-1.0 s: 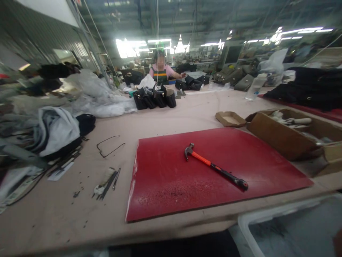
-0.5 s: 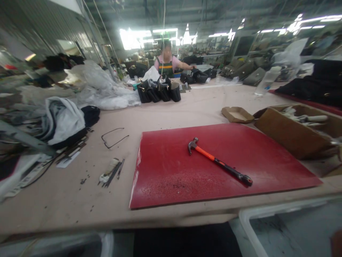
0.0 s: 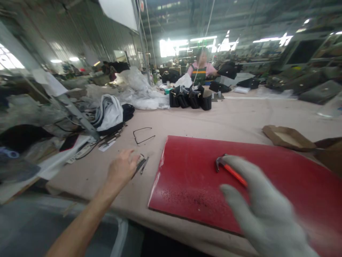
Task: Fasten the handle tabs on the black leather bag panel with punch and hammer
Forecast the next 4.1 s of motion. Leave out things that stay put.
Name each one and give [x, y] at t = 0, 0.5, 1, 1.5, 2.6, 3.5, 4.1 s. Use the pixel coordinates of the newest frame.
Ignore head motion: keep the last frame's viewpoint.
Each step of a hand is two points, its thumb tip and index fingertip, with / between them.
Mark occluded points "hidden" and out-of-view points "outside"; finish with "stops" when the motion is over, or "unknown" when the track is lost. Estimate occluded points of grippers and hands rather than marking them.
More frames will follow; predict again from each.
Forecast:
bunch of metal punches and white-wrapped tool: [141, 164] [141, 161] [150, 155] [158, 150] stops
left hand: [136, 159]/[133, 154] [142, 165]/[137, 165] unknown
right hand: [219, 187]/[218, 169] [202, 195]/[199, 182] unknown

